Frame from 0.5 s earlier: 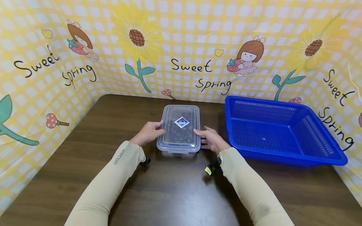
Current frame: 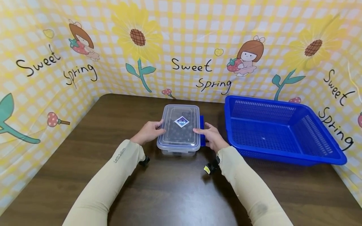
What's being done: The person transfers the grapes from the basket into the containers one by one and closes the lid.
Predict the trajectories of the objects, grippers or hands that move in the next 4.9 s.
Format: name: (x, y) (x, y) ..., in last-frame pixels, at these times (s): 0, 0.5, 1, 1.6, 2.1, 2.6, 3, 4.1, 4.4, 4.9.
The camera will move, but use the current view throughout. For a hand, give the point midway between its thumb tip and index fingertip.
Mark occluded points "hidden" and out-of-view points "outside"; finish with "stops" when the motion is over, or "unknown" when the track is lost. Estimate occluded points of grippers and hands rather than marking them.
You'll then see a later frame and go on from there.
right hand: (193, 126) (191, 127) (191, 128) (190, 129) (191, 129) (191, 129) (190, 129) (190, 133) stops

